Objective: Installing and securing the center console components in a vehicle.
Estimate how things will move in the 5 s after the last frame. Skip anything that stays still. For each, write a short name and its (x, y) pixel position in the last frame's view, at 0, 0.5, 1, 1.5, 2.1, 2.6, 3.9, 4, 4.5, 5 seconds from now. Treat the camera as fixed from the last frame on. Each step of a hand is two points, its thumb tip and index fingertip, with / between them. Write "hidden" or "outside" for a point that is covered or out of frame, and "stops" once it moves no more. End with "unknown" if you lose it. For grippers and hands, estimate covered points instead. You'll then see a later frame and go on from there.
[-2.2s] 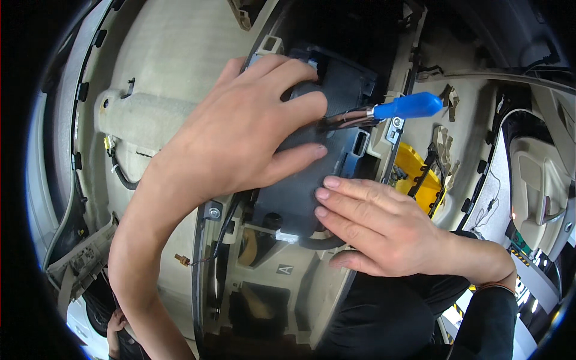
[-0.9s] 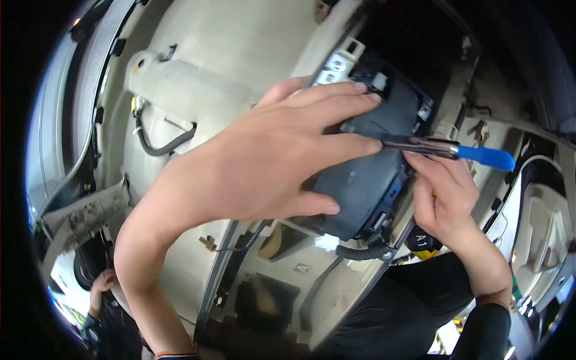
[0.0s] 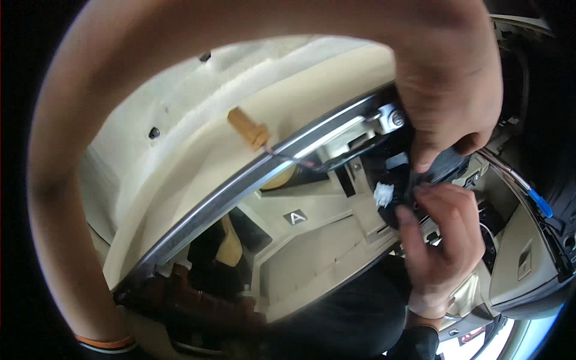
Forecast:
black plastic frame marked A1: (412, 232) (412, 232) (412, 232) (412, 232) (412, 232) (397, 221) (389, 212) (392, 211) (475, 310) (490, 216)
left hand: (405, 156)/(442, 136) (386, 169)/(409, 145) (424, 208)/(422, 184) (361, 177)/(386, 161) (369, 170)/(419, 146) (385, 150)/(424, 144) (377, 164)/(433, 148) (375, 162)/(428, 141) (385, 159)/(451, 125) (386, 163)/(462, 120)
right hand: (399, 215)/(418, 196) (434, 199)/(431, 188) (401, 212)/(414, 187) (365, 250)/(383, 230) (458, 193)/(466, 176) (430, 214)/(428, 205) (361, 224)/(380, 223) (360, 226)/(377, 227) outside/(460, 344) (421, 292)/(466, 264)

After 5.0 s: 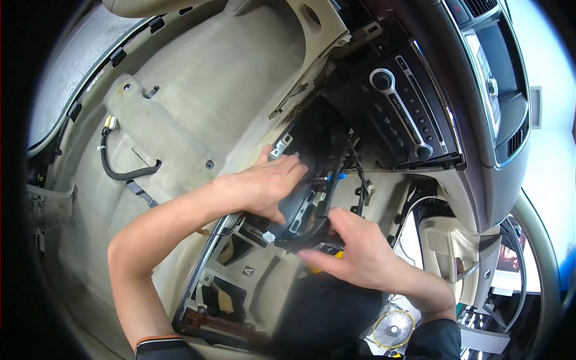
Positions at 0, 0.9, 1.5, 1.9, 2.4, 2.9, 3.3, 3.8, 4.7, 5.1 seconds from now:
black plastic frame marked A1: (328, 202) (282, 198) (287, 200) (285, 202) stops
black cable with white connector: (277, 241) (277, 241) (289, 266) (303, 267) stops
left hand: (279, 220)/(302, 169) (264, 194)/(289, 186) (271, 215)/(276, 200) (256, 227)/(262, 210) (250, 224)/(255, 204) (250, 234)/(255, 215) (251, 234)/(259, 212) (270, 205)/(283, 168) (267, 230)/(298, 172) (265, 225)/(298, 170)
right hand: (303, 256)/(327, 231) (275, 227)/(286, 196) (293, 274)/(293, 260) (301, 264)/(307, 255) (299, 226)/(300, 242) (295, 235)/(298, 251) (295, 228)/(299, 247) (293, 225)/(295, 247) (296, 221)/(300, 243) (301, 231)/(307, 234)

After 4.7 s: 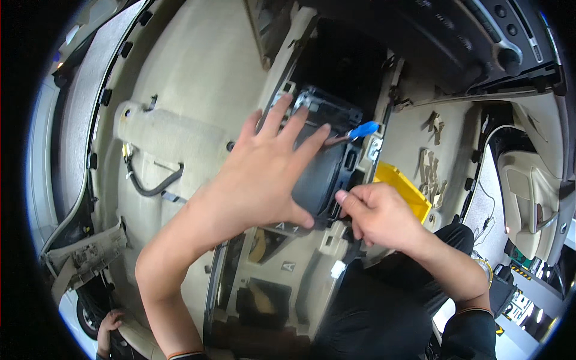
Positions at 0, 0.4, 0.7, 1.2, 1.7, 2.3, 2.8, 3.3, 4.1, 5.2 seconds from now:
black plastic frame marked A1: (317, 175) (317, 179) (317, 182) (315, 182) (310, 174) (330, 173) (322, 190) (322, 191) (320, 193) (317, 187)
black cable with white connector: (347, 257) (346, 258) (346, 258) (329, 252) stops
left hand: (302, 214)/(323, 130) (300, 207)/(324, 126) (298, 206)/(321, 126) (293, 210)/(317, 127) (297, 234)/(315, 186) (324, 234)/(334, 175) (283, 187)/(318, 165) (295, 185)/(313, 166) (277, 206)/(312, 173) (276, 209)/(307, 183)
right hand: (338, 196)/(350, 223) (347, 209)/(357, 210) (346, 214)/(352, 195) (338, 223)/(339, 216) (336, 229)/(337, 221) (344, 230)/(347, 219) (346, 228)/(345, 220) (348, 225)/(349, 218) (340, 227)/(341, 220) (339, 228)/(338, 222)

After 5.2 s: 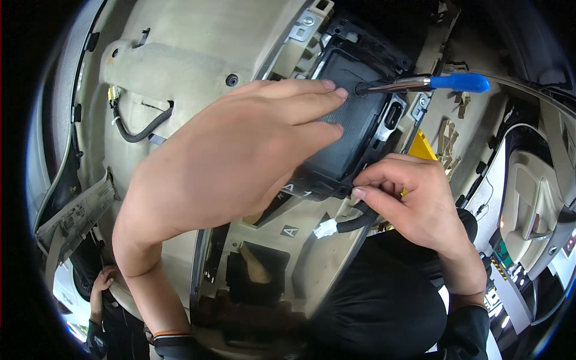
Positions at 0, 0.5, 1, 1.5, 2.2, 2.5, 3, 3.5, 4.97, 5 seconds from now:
black plastic frame marked A1: (342, 139) (342, 140) (334, 133) (328, 130) (330, 121) (320, 115) (325, 119) (304, 122) (331, 111) (334, 110)
left hand: (286, 163)/(332, 132) (295, 188)/(338, 133) (314, 190)/(331, 92) (301, 197)/(316, 98) (339, 156)/(307, 58) (336, 143)/(296, 57) (345, 133)/(297, 78) (332, 160)/(276, 69) (346, 162)/(289, 96) (350, 161)/(293, 93)
right hand: (360, 194)/(360, 186) (360, 190)/(363, 185) (355, 193)/(373, 171) (363, 193)/(394, 105) (399, 135)/(393, 96) (387, 90)/(382, 71) (395, 102)/(395, 81) (374, 98)/(382, 83) (373, 105)/(334, 35) (376, 105)/(333, 39)

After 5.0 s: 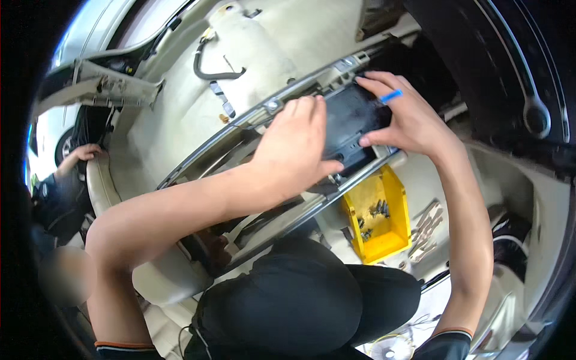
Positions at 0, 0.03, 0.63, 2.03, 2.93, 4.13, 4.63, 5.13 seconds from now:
black plastic frame marked A1: (340, 128) (343, 129) (357, 131) (352, 156) (348, 145) (326, 126) (339, 143) (325, 134)
left hand: (332, 166)/(319, 100) (336, 167)/(322, 100) (339, 163)/(325, 102) (219, 84)/(207, 90) (221, 116)/(213, 99) unknown
right hand: (371, 138)/(363, 78) (373, 140)/(363, 81) (383, 151)/(359, 85) (379, 168)/(395, 115) (335, 188)/(348, 138) (315, 151)/(369, 98) (342, 181)/(400, 125) (330, 180)/(393, 123)

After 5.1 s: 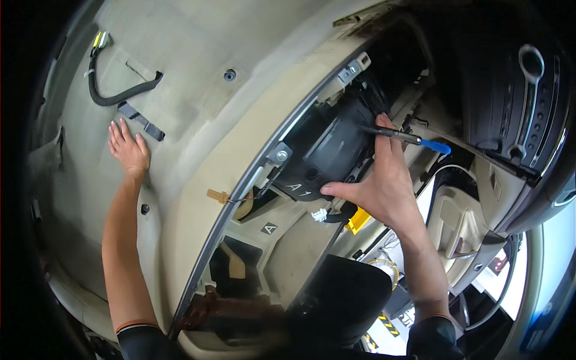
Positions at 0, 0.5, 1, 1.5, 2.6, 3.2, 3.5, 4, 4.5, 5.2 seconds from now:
small metal screw: hidden hidden hidden hidden (366, 183) (330, 194) hidden hidden hidden hidden
left hand: (136, 132)/(120, 118) (76, 119)/(85, 121) (149, 292)/(137, 273) (277, 308)/(278, 288) (302, 314)/(298, 288) (307, 313)/(302, 290) (306, 315)/(298, 289) (311, 314)/(304, 289) (309, 312)/(302, 287) (275, 310)/(279, 289)
right hand: (330, 188)/(383, 119) (396, 182)/(398, 173) (335, 186)/(333, 184) (329, 154)/(328, 151) (371, 177)/(369, 170) (341, 196)/(340, 188) (341, 203)/(334, 198) (340, 204)/(341, 203) (342, 207)/(343, 205) (354, 195)/(360, 182)

